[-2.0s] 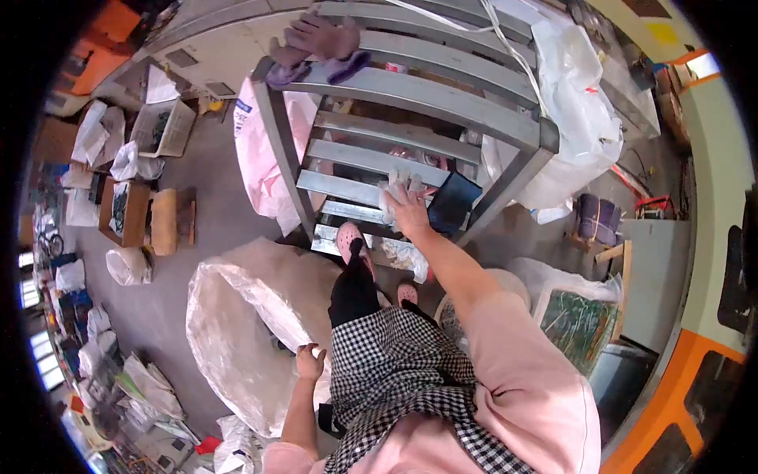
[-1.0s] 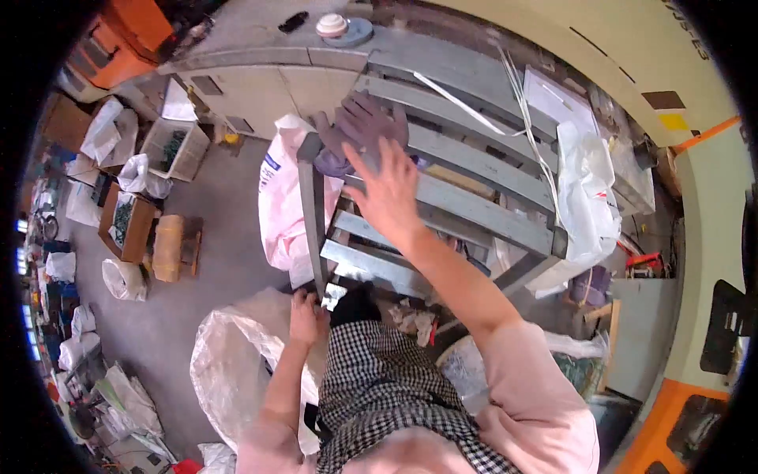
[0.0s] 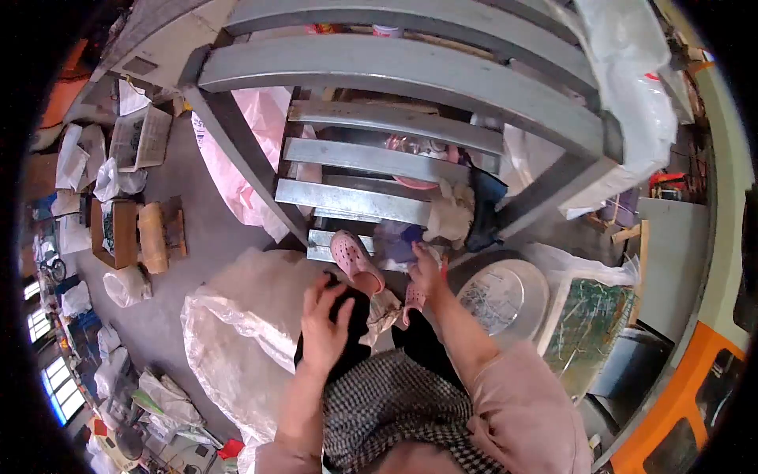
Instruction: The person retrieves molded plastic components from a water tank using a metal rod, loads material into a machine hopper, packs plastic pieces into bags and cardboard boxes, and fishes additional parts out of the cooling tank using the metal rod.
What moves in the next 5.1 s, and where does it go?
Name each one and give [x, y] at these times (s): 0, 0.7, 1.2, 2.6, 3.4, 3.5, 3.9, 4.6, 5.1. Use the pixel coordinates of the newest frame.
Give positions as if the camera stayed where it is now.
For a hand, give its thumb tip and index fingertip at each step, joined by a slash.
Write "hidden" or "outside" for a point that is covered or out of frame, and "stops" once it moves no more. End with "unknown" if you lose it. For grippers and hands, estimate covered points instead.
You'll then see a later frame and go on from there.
left hand: [348, 302]/[341, 288] [332, 258]/[329, 248] [65, 190]/[67, 179] unknown
right hand: [410, 252]/[412, 242] [365, 290]/[357, 280] [468, 6]/outside unknown

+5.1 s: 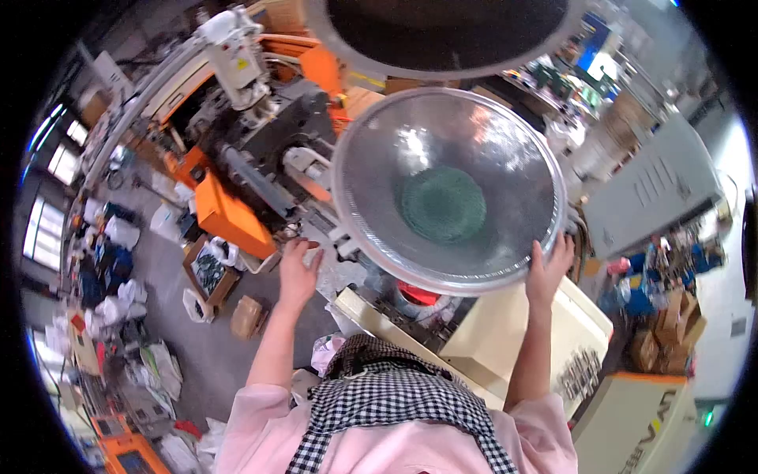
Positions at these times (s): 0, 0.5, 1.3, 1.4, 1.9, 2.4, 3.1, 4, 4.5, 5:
left hand: [321, 253]/[316, 247] [309, 278]/[303, 271] [326, 285]/[321, 278] [325, 287]/[320, 279] [334, 299]/[327, 290] [329, 341]/[320, 328] [325, 401]/[315, 391] [188, 469]/[175, 465] [176, 456]/[184, 471] [224, 403]/[217, 410]
right hand: [538, 247]/[565, 234] [536, 248]/[562, 230] [532, 250]/[564, 232] [533, 249]/[564, 233] [535, 253]/[563, 234] [536, 246]/[561, 229] [537, 242]/[561, 226] [438, 320]/[441, 314] [363, 328]/[367, 321] [405, 325]/[418, 313]

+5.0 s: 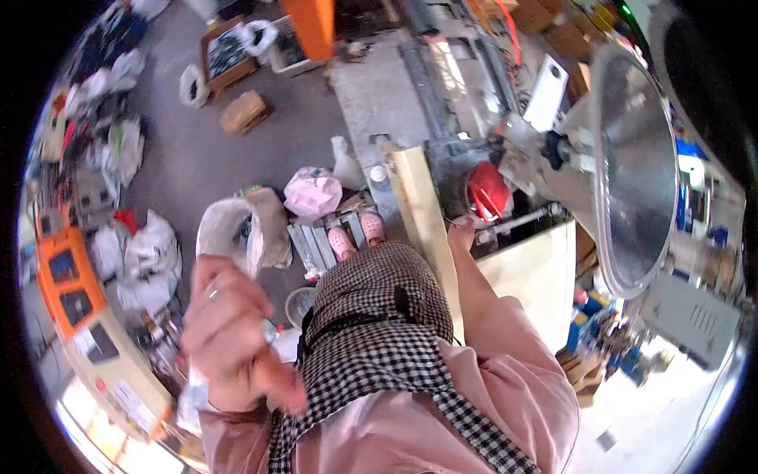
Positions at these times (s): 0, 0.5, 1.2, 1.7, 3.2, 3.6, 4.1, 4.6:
red plastic scoop: [487, 191] [492, 192] [522, 274] [520, 279] [529, 296] stops
stainless steel bowl: [476, 197] [476, 197] [476, 197] [476, 197] [479, 193] [439, 192] [434, 199] [404, 185]
translucent plastic cup: hidden hidden [516, 204] [516, 204] [499, 194] [473, 187] [476, 195] [497, 197]
left hand: [315, 344]/[262, 336] [392, 258]/[375, 263] [392, 248]/[372, 254] [398, 254]/[380, 255] [408, 239]/[390, 238] [415, 203]/[394, 201] [402, 210]/[396, 204] [370, 194]/[363, 190]
right hand: [452, 223]/[469, 220] [484, 208]/[478, 208] [514, 285]/[515, 280] [513, 287]/[512, 285] [465, 215]/[467, 209] [433, 241]/[436, 230] [433, 222]/[439, 212] [474, 207]/[477, 207]

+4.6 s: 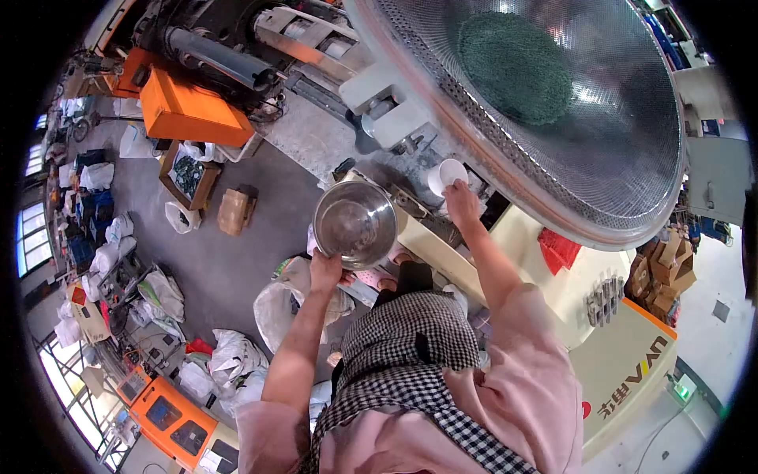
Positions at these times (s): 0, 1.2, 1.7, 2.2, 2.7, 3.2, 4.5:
stainless steel bowl: [355, 224] [390, 209] [391, 208] [393, 203] [430, 162] [415, 182] hidden
translucent plastic cup: [448, 178] [445, 160] [398, 207] [395, 205] [431, 160] [415, 181] hidden
left hand: [333, 251]/[328, 250] [381, 231]/[376, 241] [396, 226]/[392, 240] [403, 218]/[383, 218] [327, 320]/[332, 323] [364, 392]/[370, 392] [370, 393]/[374, 391]
right hand: [445, 192]/[449, 189] [445, 182]/[446, 179] [409, 243]/[411, 233] [421, 233]/[424, 229] [429, 187]/[429, 180] [368, 233]/[380, 197] [371, 223]/[375, 206]

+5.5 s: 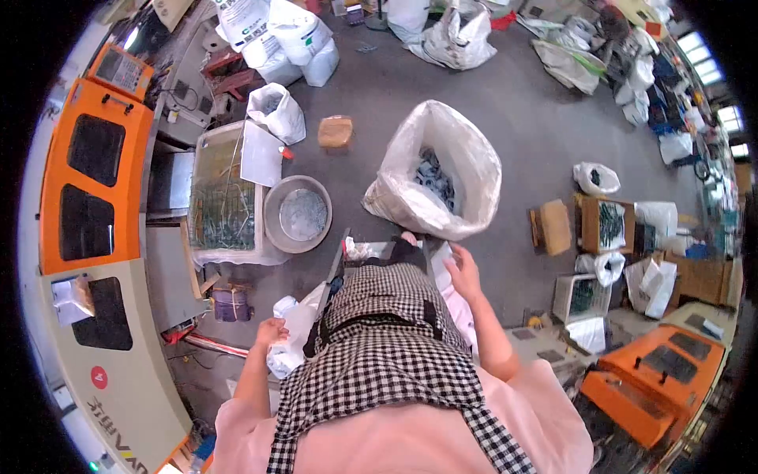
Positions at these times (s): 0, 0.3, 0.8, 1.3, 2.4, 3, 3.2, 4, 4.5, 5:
large plain white sack: [436, 172] [436, 172] [436, 167] [434, 154] [433, 41] hidden hidden hidden hidden hidden
left hand: [283, 320]/[284, 324] [326, 281]/[326, 283] [315, 213]/[315, 217] [281, 185]/[281, 188] [365, 37]/[361, 37] [377, 47]/[376, 45] [377, 46]/[377, 47] outside outside outside
right hand: [446, 261]/[454, 247] [444, 228]/[449, 220] [442, 215]/[444, 216] [395, 141]/[403, 135] [410, 39]/[414, 38] [405, 36]/[406, 35] [406, 32]/[406, 32] outside [501, 6]/[502, 10] [500, 9]/[503, 3]

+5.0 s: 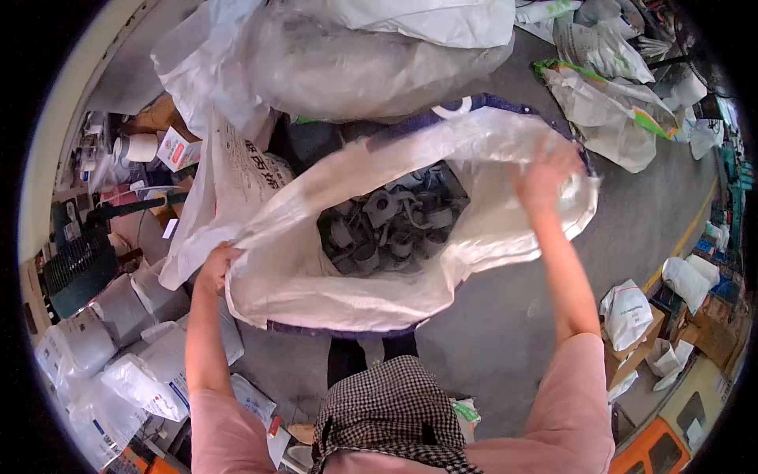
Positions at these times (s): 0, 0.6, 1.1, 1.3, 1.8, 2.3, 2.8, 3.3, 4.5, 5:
woven sack with blue and red trim: [397, 223] [398, 247] [398, 249] [364, 239] [388, 211] [401, 213] [390, 225] [357, 235] [378, 192] [378, 192]
smaller white printed sack: [223, 196] [223, 196] [223, 196] [223, 196] [223, 196] [223, 196] [223, 196] [223, 196] [238, 185] [266, 187]
left hand: [241, 250]/[246, 242] [386, 206]/[390, 160] [382, 182]/[373, 195] [299, 85]/[284, 104] [412, 314]/[419, 296] [364, 299]/[321, 271] [293, 264]/[270, 267] [365, 311]/[318, 313] [203, 220]/[208, 208] [175, 178]/[161, 149]
right hand: [523, 163]/[536, 132] [371, 178]/[368, 173] [509, 191]/[527, 171] [449, 236]/[448, 235] [535, 158]/[518, 157] [455, 261]/[496, 268] [507, 307]/[504, 309] [306, 196]/[274, 188] [188, 204]/[188, 193] [219, 157]/[223, 133]

